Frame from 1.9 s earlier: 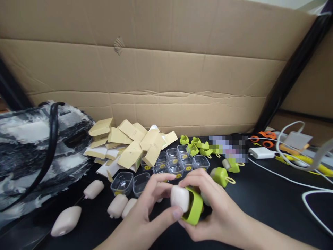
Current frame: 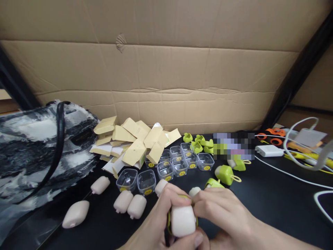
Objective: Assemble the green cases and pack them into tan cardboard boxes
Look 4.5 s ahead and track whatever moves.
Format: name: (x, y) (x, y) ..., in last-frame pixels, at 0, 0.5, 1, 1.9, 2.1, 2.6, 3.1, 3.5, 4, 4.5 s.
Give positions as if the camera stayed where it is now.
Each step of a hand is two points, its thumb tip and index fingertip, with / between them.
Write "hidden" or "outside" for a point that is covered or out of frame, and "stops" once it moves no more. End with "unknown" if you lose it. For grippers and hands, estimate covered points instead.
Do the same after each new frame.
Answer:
green case with loop: (172, 219) (171, 219) (172, 219) (177, 202) (199, 182) (226, 154) (221, 161) stops
pale pink rounded insert: (183, 220) (183, 220) (184, 219) (185, 213) (208, 187) (220, 156) (216, 161) stops
green case with loop: (209, 144) (209, 144) (209, 144) (209, 144) (209, 144) (209, 144) (209, 144) (211, 144) (196, 167) (187, 196)
pale pink rounded insert: (161, 187) (161, 187) (161, 187) (161, 187) (161, 187) (161, 187) (165, 192) (165, 178) (163, 175) (172, 192)
left hand: (196, 237)/(190, 213) (196, 237)/(191, 215) (200, 239)/(191, 211) (191, 233)/(179, 185) (183, 220)/(178, 181) (155, 206)/(162, 191) (163, 187)/(170, 182) (165, 186)/(168, 170) (171, 183)/(163, 169) (176, 198)/(167, 188)
right hand: (193, 221)/(197, 229) (198, 220)/(201, 233) (202, 221)/(200, 230) (182, 233)/(181, 198) (207, 195)/(202, 169) (220, 155)/(221, 152) (215, 142)/(214, 139) (205, 140)/(206, 137) (186, 178)/(189, 152) (182, 205)/(175, 178)

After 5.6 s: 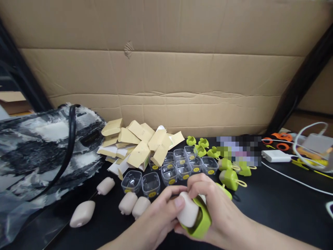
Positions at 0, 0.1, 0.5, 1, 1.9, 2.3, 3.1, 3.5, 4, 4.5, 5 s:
green case with loop: (200, 219) (197, 218) (186, 216) (171, 194) (174, 195) (188, 195) (209, 180) (203, 180) stops
pale pink rounded insert: (187, 210) (184, 207) (176, 206) (171, 206) (176, 208) (187, 192) (197, 178) stops
green case with loop: (224, 151) (224, 151) (224, 151) (224, 151) (224, 151) (224, 151) (224, 151) (224, 150) (224, 136) (195, 195) (194, 201)
pale pink rounded insert: (141, 208) (141, 208) (141, 208) (141, 208) (141, 208) (141, 208) (142, 208) (154, 206) (174, 188) (169, 182) (179, 196)
left hand: (182, 196)/(189, 192) (183, 196)/(192, 195) (180, 189)/(195, 201) (178, 195)/(179, 193) (190, 213)/(182, 195) (189, 236)/(175, 178) (130, 213)/(146, 206) (142, 208)/(157, 207) (179, 201)/(174, 180) (173, 181)/(165, 177) (181, 203)/(173, 193)
right hand: (179, 219)/(190, 200) (177, 223)/(188, 199) (178, 244)/(180, 200) (185, 213)/(180, 211) (195, 214)/(188, 214) (193, 204)/(184, 183) (201, 172)/(199, 167) (225, 148)/(224, 146) (221, 141)/(225, 144) (196, 205)/(192, 189) (187, 212)/(180, 181)

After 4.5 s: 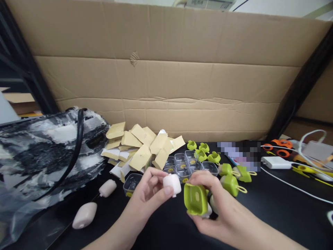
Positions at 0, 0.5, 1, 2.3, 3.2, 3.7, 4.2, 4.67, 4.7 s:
green case with loop: (196, 199) (195, 205) (199, 213) (174, 199) (174, 195) (183, 209) (184, 218) stops
pale pink rounded insert: (172, 185) (181, 198) (185, 206) (173, 211) (176, 206) (181, 198) hidden hidden hidden
pale pink rounded insert: (131, 204) (131, 204) (131, 204) (131, 204) (131, 204) (152, 216) (157, 214) hidden hidden
left hand: (175, 184)/(167, 180) (182, 206)/(175, 197) (187, 214)/(178, 200) (187, 211)/(183, 199) (191, 218)/(181, 190) (151, 241)/(162, 215) (149, 223)/(157, 225) unknown
right hand: (196, 210)/(193, 193) (188, 216)/(181, 185) (187, 219)/(180, 192) (191, 218)/(187, 221) (196, 224)/(180, 198) (186, 217)/(181, 194) (197, 173)/(196, 173) (213, 153)/(213, 152) (213, 153)/(213, 152)

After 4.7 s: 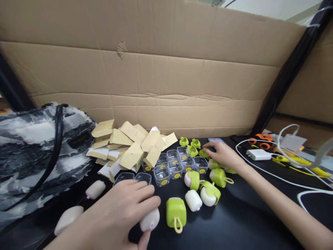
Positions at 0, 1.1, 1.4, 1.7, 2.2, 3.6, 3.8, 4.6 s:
green case with loop: (204, 153) (183, 192) (183, 201) (184, 200) (186, 206) (158, 195) (161, 199) (165, 196)
pale pink rounded insert: hidden (163, 184) (169, 197) (169, 196) (172, 201) (157, 207) (160, 214) (166, 211)
right hand: (203, 149)/(203, 148) (180, 206)/(178, 180) (175, 213)/(180, 189) (176, 214)/(178, 185) (175, 217)/(169, 185) (173, 212)/(172, 217) (179, 212)/(177, 224) (181, 214)/(181, 229)

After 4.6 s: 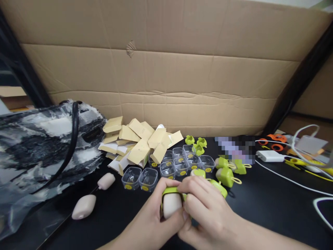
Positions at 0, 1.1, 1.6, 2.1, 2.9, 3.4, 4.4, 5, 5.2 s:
green case with loop: (172, 191) (172, 183) (166, 189) (147, 240) stops
pale pink rounded insert: (172, 205) (166, 187) (163, 195) (154, 233) stops
green case with loop: (198, 149) (198, 149) (198, 149) (199, 148) (211, 161) (191, 201) (196, 191) (200, 206) (201, 198)
pale pink rounded insert: (106, 181) (106, 181) (106, 181) (106, 181) (111, 179) (115, 172) (183, 185) (187, 198) (189, 191)
left hand: (190, 209)/(184, 194) (167, 194)/(169, 177) (169, 198)/(166, 184) (106, 159)/(107, 168) (107, 183)/(113, 177) (122, 174)/(120, 172) (190, 189)/(179, 181) (194, 203)/(184, 190) (184, 190)/(180, 172)

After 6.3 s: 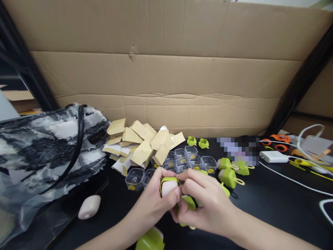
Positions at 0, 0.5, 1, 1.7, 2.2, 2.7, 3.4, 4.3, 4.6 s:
green case with loop: (150, 242) (150, 242) (150, 242) (150, 242) (150, 242) (160, 214) (167, 194) (164, 206) (162, 212)
green case with loop: (170, 181) (170, 177) (173, 186) (169, 180) (182, 177) (186, 181) (187, 186) stops
pale pink rounded insert: (170, 189) (171, 183) (173, 185) (169, 187) (182, 175) (179, 183) (181, 190) stops
green case with loop: (203, 143) (203, 143) (203, 143) (203, 143) (203, 143) (203, 143) (203, 142) (215, 145) (208, 171)
white rounded insert: (200, 195) (200, 195) (200, 195) (200, 195) (200, 195) (200, 195) (200, 195) (204, 185) (184, 169)
left hand: (182, 186)/(174, 180) (185, 179)/(176, 176) (185, 177)/(178, 176) (190, 190)/(175, 180) (169, 196)/(167, 165) unknown
right hand: (186, 196)/(187, 206) (183, 192)/(189, 196) (185, 190)/(187, 190) (185, 196)/(184, 197) (183, 190)/(183, 170) (184, 192)/(176, 178) (199, 140)/(198, 137) (206, 153)/(208, 136) (202, 181)/(196, 158)

